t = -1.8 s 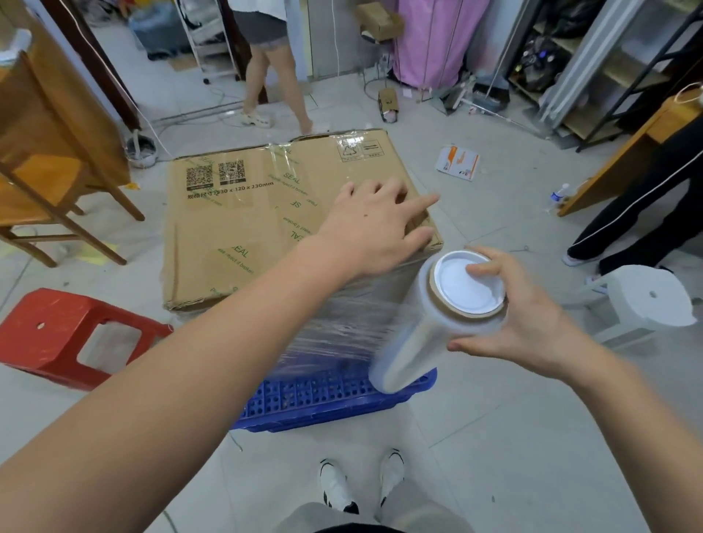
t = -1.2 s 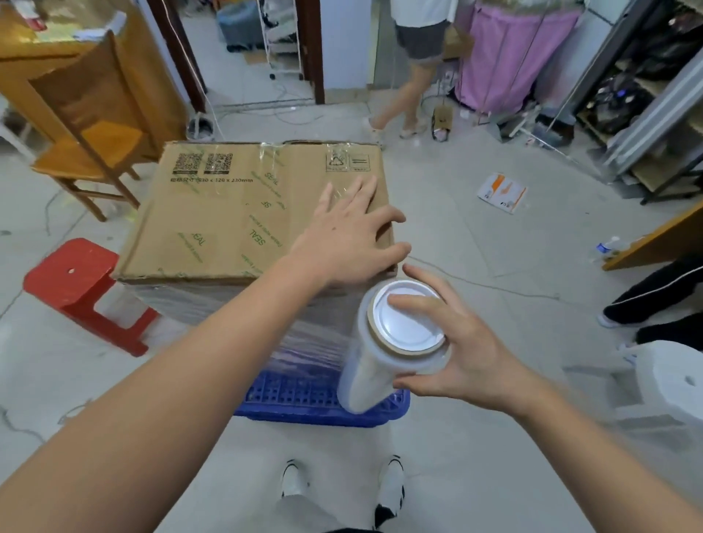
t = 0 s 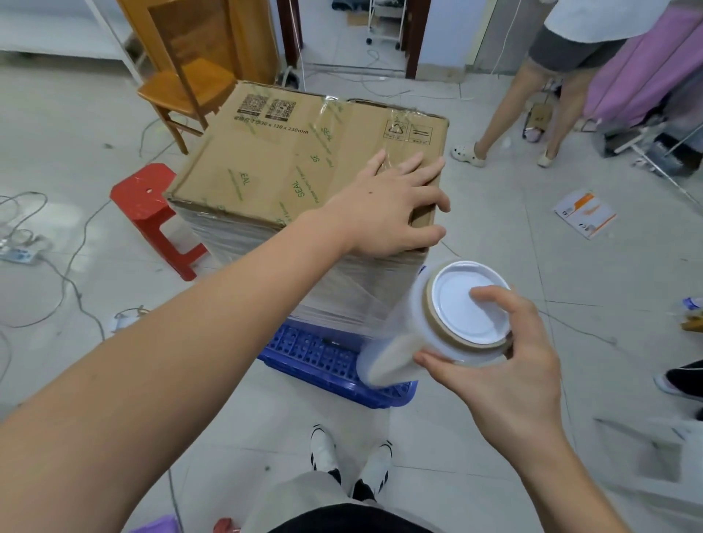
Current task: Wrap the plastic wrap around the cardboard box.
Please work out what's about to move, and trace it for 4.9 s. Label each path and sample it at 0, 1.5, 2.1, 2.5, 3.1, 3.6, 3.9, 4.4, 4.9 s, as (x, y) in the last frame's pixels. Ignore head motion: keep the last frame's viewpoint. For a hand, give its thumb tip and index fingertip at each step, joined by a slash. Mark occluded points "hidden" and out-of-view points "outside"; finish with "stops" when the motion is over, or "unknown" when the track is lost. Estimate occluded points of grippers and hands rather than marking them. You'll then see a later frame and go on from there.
roll of clear plastic wrap: (431, 330) (450, 312) (480, 333) (485, 320) (489, 276) (482, 264) (485, 260) (501, 250) (503, 230)
left hand: (441, 227)/(446, 211) (439, 213)/(449, 195) (440, 219)/(447, 169) (437, 214)/(439, 156) (431, 218)/(435, 160) (441, 203)/(438, 160) (445, 202)/(426, 148) (444, 166)/(428, 146) (442, 163)/(422, 137)
right hand: (416, 366)/(465, 301) (466, 338)/(486, 246) (494, 364)/(488, 281) (491, 351)/(509, 273) (485, 293)/(521, 229) (490, 287)/(506, 200) (513, 270)/(495, 199) (516, 265)/(502, 200) (512, 246)/(521, 179)

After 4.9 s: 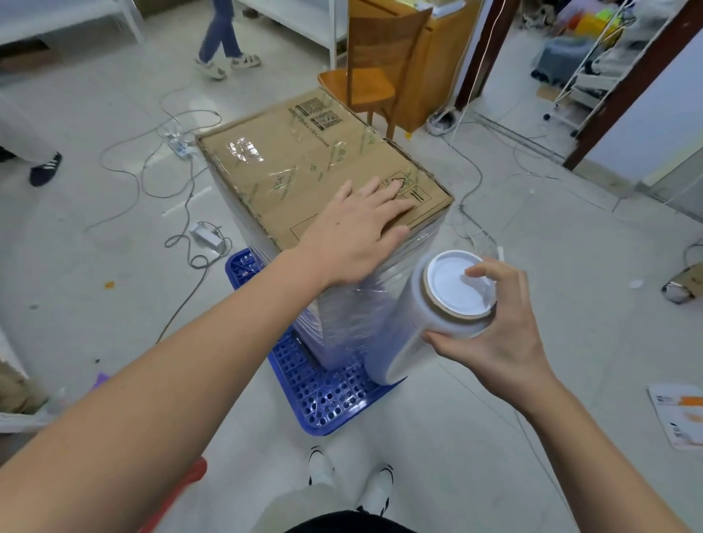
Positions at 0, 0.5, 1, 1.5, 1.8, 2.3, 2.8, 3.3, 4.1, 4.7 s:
roll of clear plastic wrap: (425, 316) (436, 303) (423, 304) (438, 305) (464, 310) (476, 302) (479, 274) (476, 269) (494, 262) (509, 249)
left hand: (406, 222)/(413, 194) (405, 222)/(412, 194) (404, 224)/(411, 193) (416, 224)/(412, 187) (435, 193)/(422, 173) (423, 197)/(422, 174) (423, 196)/(425, 172) (424, 195)/(426, 172) (457, 176)/(414, 151) (444, 174)/(404, 144)
right hand: (432, 339)/(465, 278) (435, 319)/(471, 245) (445, 325)/(455, 251) (455, 328)/(443, 233) (478, 337)/(448, 240) (482, 320)/(459, 239) (475, 281)/(482, 222) (500, 283)/(480, 215) (509, 280)/(475, 209) (526, 268)/(500, 209)

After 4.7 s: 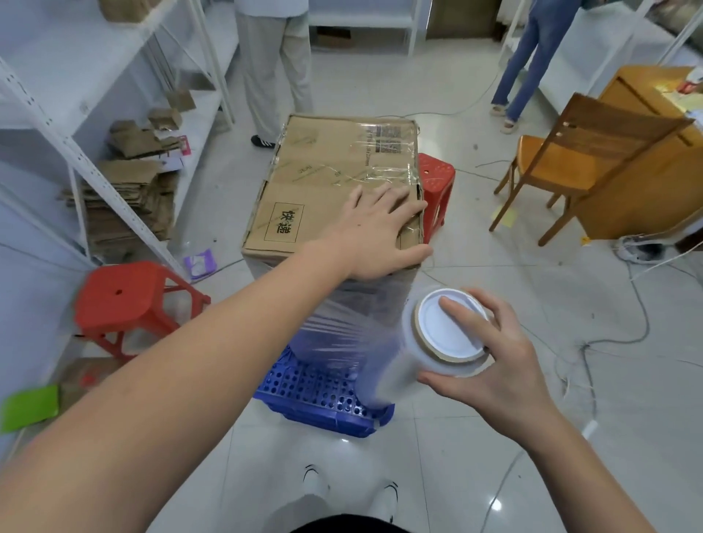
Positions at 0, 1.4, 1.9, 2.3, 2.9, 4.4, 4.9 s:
roll of clear plastic wrap: (420, 349) (435, 314) (456, 313) (467, 304) (457, 254) (488, 251) (490, 241)
left hand: (430, 244)/(424, 199) (429, 236)/(422, 236) (426, 234)/(428, 209) (420, 231)/(411, 185) (423, 230)/(412, 186) (428, 186)/(401, 168) (415, 185)/(397, 170)
right hand: (424, 381)/(440, 306) (459, 341)/(463, 266) (469, 337)/(459, 269) (475, 327)/(474, 258) (459, 270)/(472, 217) (499, 262)/(447, 209) (501, 257)/(468, 198)

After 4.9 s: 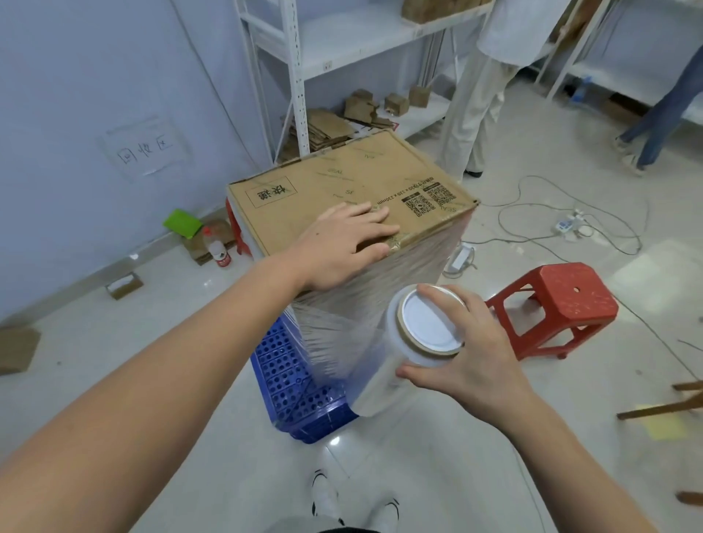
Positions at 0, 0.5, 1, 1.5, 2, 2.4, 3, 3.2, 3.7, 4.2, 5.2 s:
roll of clear plastic wrap: (402, 349) (420, 324) (411, 319) (432, 317) (444, 327) (442, 310) (460, 290) (459, 286) (476, 284) (488, 278) (497, 277)
left hand: (388, 242)/(399, 222) (388, 243)/(399, 222) (393, 242)/(400, 217) (396, 219)/(400, 203) (394, 223)/(399, 205) (396, 221)/(401, 200) (394, 221)/(401, 200) (398, 221)/(403, 200) (424, 201)/(408, 184) (434, 191)/(408, 171) (430, 190)/(412, 168)
right hand: (402, 376)/(417, 291) (413, 333)/(444, 258) (432, 333)/(417, 246) (442, 338)/(416, 261) (464, 354)/(426, 282) (446, 331)/(450, 266) (457, 306)/(467, 245) (455, 302)/(470, 237) (493, 307)/(458, 235) (501, 311)/(468, 255) (513, 305)/(487, 253)

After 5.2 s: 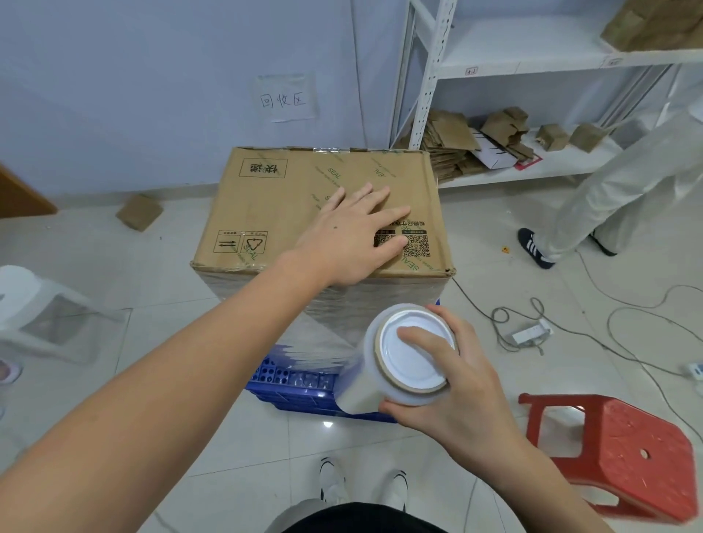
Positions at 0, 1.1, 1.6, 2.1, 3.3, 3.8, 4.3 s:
roll of clear plastic wrap: (390, 365) (422, 352) (454, 355) (453, 361) (472, 350) (472, 351) (489, 358)
left hand: (403, 234)/(408, 203) (407, 238)/(409, 206) (452, 229)/(412, 200) (442, 231)/(407, 200) stops
right hand: (386, 406)/(397, 333) (428, 383)/(427, 281) (452, 385)/(430, 301) (455, 393)/(425, 288) (464, 358)/(464, 267) (497, 366)/(474, 280) (493, 377)/(497, 297)

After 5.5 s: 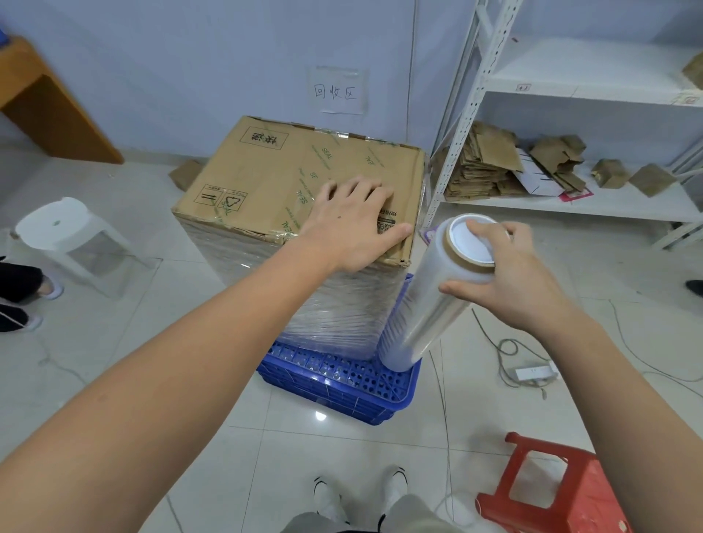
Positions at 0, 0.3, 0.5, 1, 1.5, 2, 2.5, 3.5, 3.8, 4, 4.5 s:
roll of clear plastic wrap: (437, 291) (447, 289) (464, 288) (471, 279) (471, 261) (461, 230) (459, 231) (486, 213) (488, 209) (490, 208) (473, 193)
left hand: (408, 221)/(387, 188) (425, 220)/(386, 192) (426, 216)/(394, 188) (416, 197)/(392, 185) (416, 194)/(397, 174) (415, 196)/(396, 175) (418, 197)/(397, 175) (423, 171)/(391, 154) stops
right hand: (443, 286)/(469, 225) (461, 285)/(459, 210) (474, 294)/(452, 216) (480, 283)/(448, 211) (474, 252)/(471, 186) (456, 224)/(456, 162) (469, 228)/(448, 161) (497, 211)/(454, 176) (504, 212)/(470, 168) (506, 212)/(473, 169) (483, 197)/(450, 148)

